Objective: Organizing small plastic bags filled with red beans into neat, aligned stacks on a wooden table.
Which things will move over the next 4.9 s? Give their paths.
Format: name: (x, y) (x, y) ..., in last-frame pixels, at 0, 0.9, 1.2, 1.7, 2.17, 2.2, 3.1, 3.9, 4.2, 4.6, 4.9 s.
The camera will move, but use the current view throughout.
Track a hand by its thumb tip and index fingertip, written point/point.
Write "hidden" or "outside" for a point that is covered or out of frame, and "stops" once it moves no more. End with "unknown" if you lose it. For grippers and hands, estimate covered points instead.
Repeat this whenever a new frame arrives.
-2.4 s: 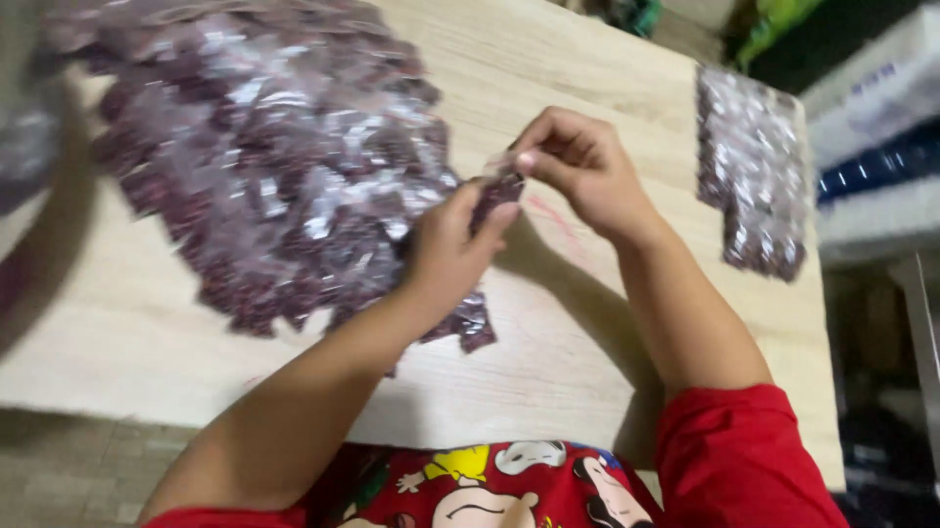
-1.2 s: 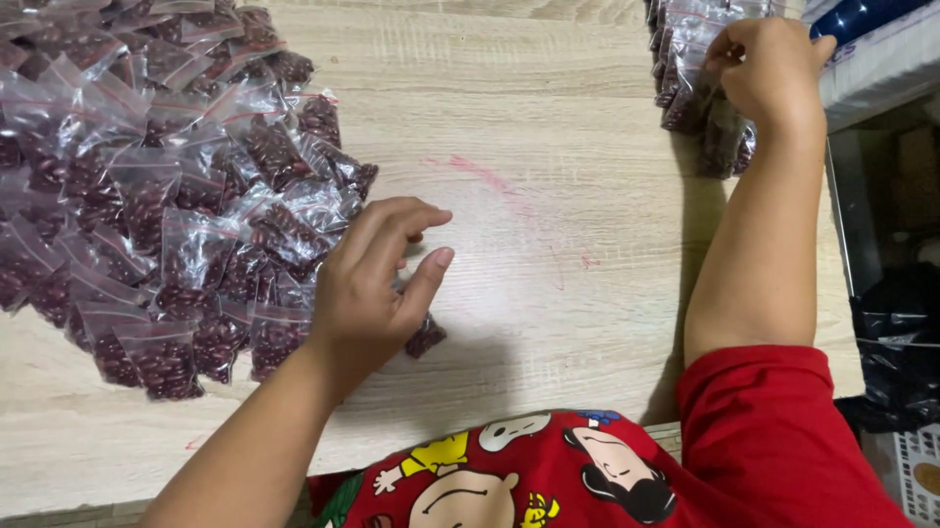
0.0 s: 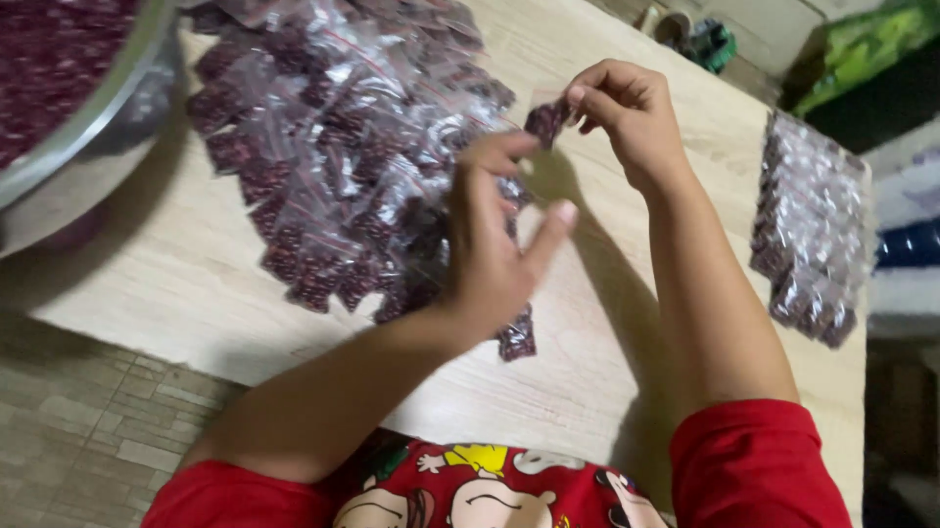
small bag of red beans: (548, 120) (772, 273) (758, 276) (758, 270) (762, 274) (762, 274) (770, 282) stops
small bag of red beans: hidden hidden hidden hidden hidden hidden (464, 131) (646, 161) (758, 92) (753, 116) (755, 117)
left hand: (563, 212)/(524, 151) (605, 278)/(604, 263) (605, 283)/(604, 271) (607, 284)/(605, 272) (617, 299)/(622, 287) (620, 306)/(625, 293) (621, 295)/(612, 267) (560, 233)/(539, 181) (563, 227)/(566, 198) (578, 219)/(579, 201) (590, 244)/(597, 226)
right hand: (566, 94)/(568, 100) (794, 257)/(796, 265) (789, 261)/(789, 266) (818, 273)/(791, 258) (774, 219)/(779, 185) (738, 216)/(748, 180) (484, 112)/(486, 114) (662, 145)/(657, 149) (771, 103)/(756, 107) (762, 130)/(760, 139) (697, 93)/(698, 80)

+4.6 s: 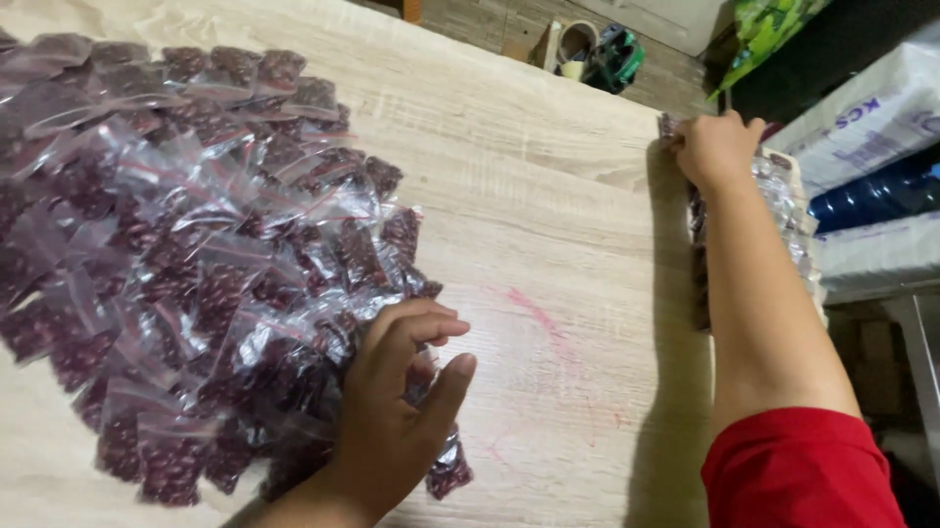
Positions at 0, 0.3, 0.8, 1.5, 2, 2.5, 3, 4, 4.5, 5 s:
small bag of red beans: hidden hidden (217, 300) (412, 351) (646, 150) (673, 160) (674, 174) (679, 259) hidden hidden
small bag of red beans: hidden hidden hidden hidden hidden hidden hidden (381, 354) (634, 169) (674, 181)
left hand: (463, 359)/(462, 334) (480, 397)/(483, 372) (497, 464)/(508, 464) (449, 353)/(421, 319) (451, 383)/(444, 337) (457, 379)/(457, 353) (515, 467)/(517, 442) (426, 347)/(406, 316) (423, 375)/(394, 313) (465, 382)/(462, 344)
right hand: (682, 145)/(683, 154) (601, 132)/(600, 117) (242, 260)/(263, 260) (438, 324)/(437, 314) (683, 136)/(686, 142) (715, 138)/(685, 143) (506, 163)/(500, 133) (409, 320)/(399, 308) (656, 143)/(656, 150) (721, 169)/(690, 168)

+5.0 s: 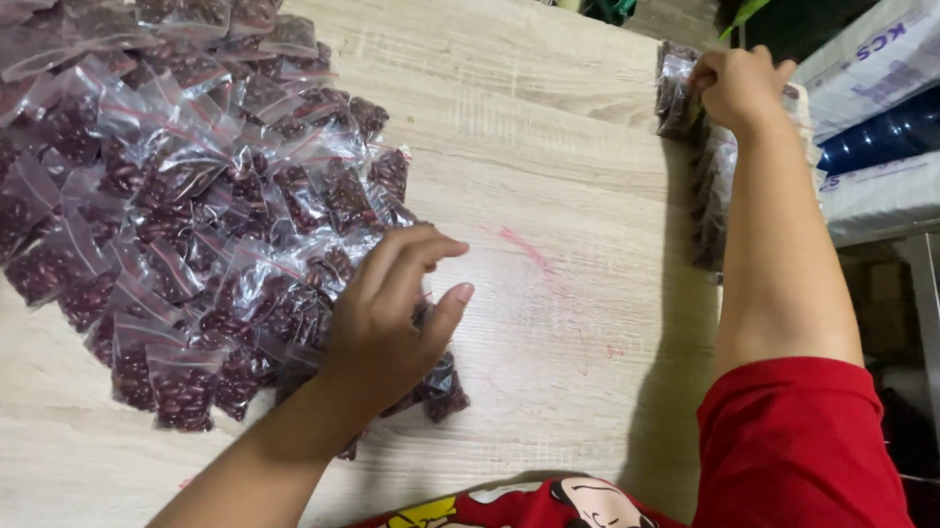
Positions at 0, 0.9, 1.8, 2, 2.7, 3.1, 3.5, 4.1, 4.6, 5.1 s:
small bag of red beans: hidden (250, 278) (409, 255) (542, 155) (678, 127) (675, 145) (675, 145) (675, 145) (675, 145) hidden
small bag of red beans: hidden hidden hidden hidden hidden hidden (295, 189) (351, 196) (412, 252) (724, 137)
left hand: (462, 286)/(457, 250) (510, 402)/(516, 377) (423, 274)/(399, 211) (414, 272)/(364, 200) (463, 293)/(457, 264) (499, 338)/(506, 318) (489, 338)/(497, 333) (367, 237)/(262, 175) (433, 263)/(418, 253) (441, 272)/(433, 236)
right hand: (726, 90)/(694, 92) (266, 262)/(277, 243) (422, 207)/(430, 213) (558, 107)/(562, 110) (707, 94)/(691, 103) (512, 87)/(500, 58) (283, 190)/(292, 147) (348, 125)/(358, 131) (432, 201)/(427, 197) (761, 109)/(747, 111)

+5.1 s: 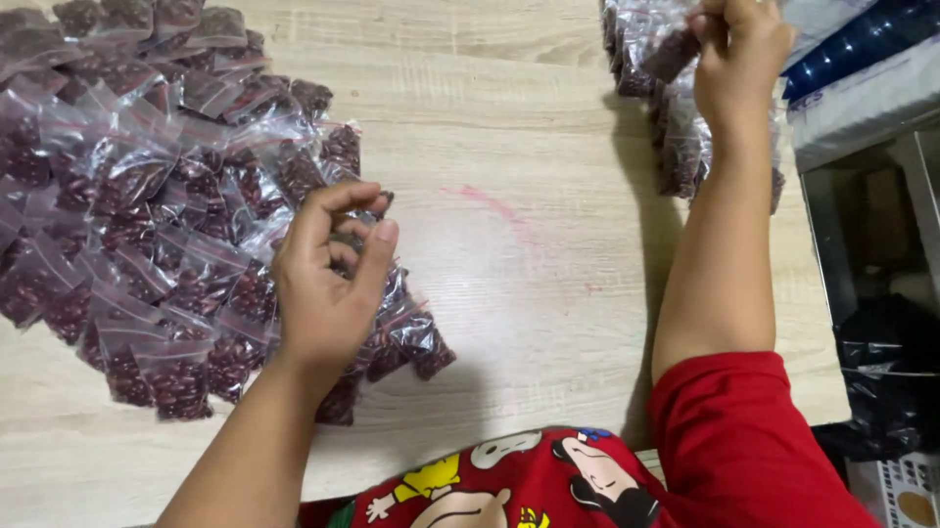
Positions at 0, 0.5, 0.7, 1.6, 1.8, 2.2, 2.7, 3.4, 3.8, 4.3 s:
small bag of red beans: (670, 53) (640, 79) hidden hidden hidden hidden hidden hidden hidden hidden
small bag of red beans: hidden hidden hidden (310, 146) (305, 173) (423, 225) (429, 243) (434, 251) (440, 257) (622, 121)
left hand: (386, 225)/(373, 191) (398, 235)/(396, 208) (439, 271)/(442, 240) (488, 330)/(490, 300) (430, 269)/(412, 242) (428, 243)/(421, 205) (443, 262)/(436, 221) (456, 270)/(444, 234) (457, 280)/(449, 248) (430, 259)/(398, 204)
right hand: (701, 15)/(687, 20) (662, 60)/(643, 64) (647, 54)/(638, 22) (292, 136)/(294, 125) (291, 143)/(295, 128) (436, 196)/(450, 186) (451, 241)/(460, 230) (440, 236)/(445, 233) (453, 238)/(450, 238) (640, 90)/(659, 92)

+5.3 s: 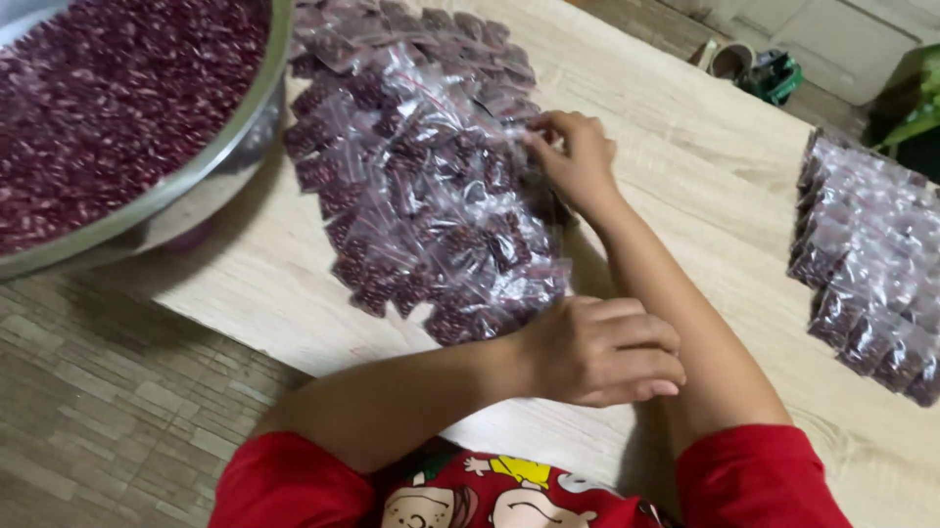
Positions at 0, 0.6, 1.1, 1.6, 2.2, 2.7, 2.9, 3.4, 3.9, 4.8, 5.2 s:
small bag of red beans: (514, 151) (576, 193) (623, 265) (796, 242) (801, 284) (808, 289) stops
small bag of red beans: hidden hidden hidden hidden hidden hidden hidden (485, 120) (811, 134) (800, 144) (800, 144)
left hand: (673, 388)/(683, 371) (599, 229)/(556, 171) (643, 287)/(626, 287) (635, 269)/(627, 227) (632, 274)/(630, 233) (668, 335)/(677, 305) (663, 374)/(673, 344) (641, 350)/(645, 327) (665, 347)/(671, 333) (646, 357)/(655, 339) (628, 301)/(628, 291)
right hand: (529, 136)/(532, 128) (606, 152)/(606, 155) (649, 238)/(643, 237) (829, 217)/(822, 226) (847, 277)/(812, 260) (576, 166)/(579, 161) (463, 125)/(471, 114) (498, 108)/(511, 106) (810, 139)/(815, 139) (502, 102)/(507, 117) (456, 122)/(473, 133)

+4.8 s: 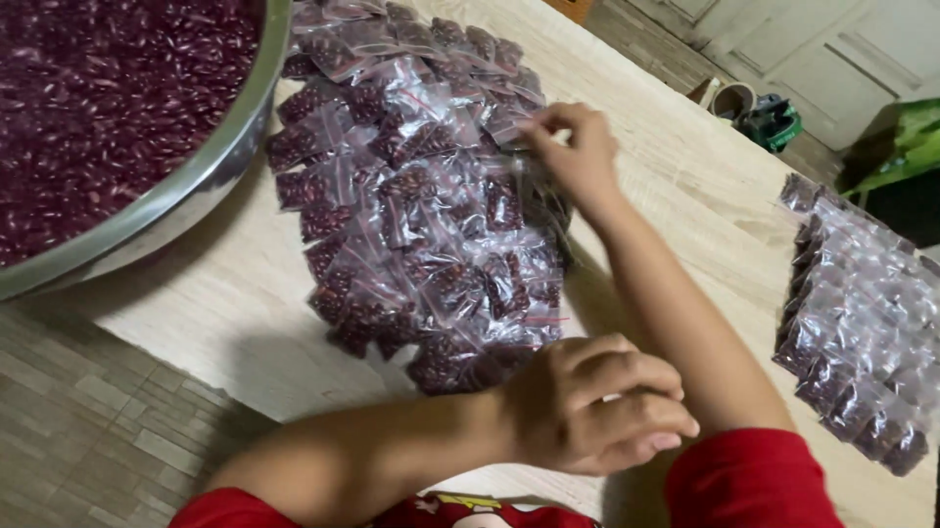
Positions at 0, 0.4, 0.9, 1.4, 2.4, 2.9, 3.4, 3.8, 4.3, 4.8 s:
small bag of red beans: hidden (466, 139) (598, 235) (618, 270) (793, 217) (797, 217) stops
small bag of red beans: hidden hidden hidden hidden hidden hidden hidden (507, 159) (571, 185) (632, 306)
left hand: (676, 436)/(688, 419) (661, 373)/(661, 361) (605, 274)/(555, 206) (634, 293)/(618, 261) (642, 303)/(626, 257) (639, 312)/(635, 267) (675, 373)/(690, 340) (647, 333)/(650, 295) (613, 269)/(584, 223) (655, 334)/(632, 326)
right hand: (521, 124)/(524, 140) (468, 139)/(485, 152) (619, 217)/(639, 235) (647, 238)/(641, 236) (834, 215)/(810, 211) (845, 202)/(820, 183) (537, 173)/(526, 147) (517, 149)/(519, 152) (588, 176)/(586, 177) (667, 276)/(662, 276)

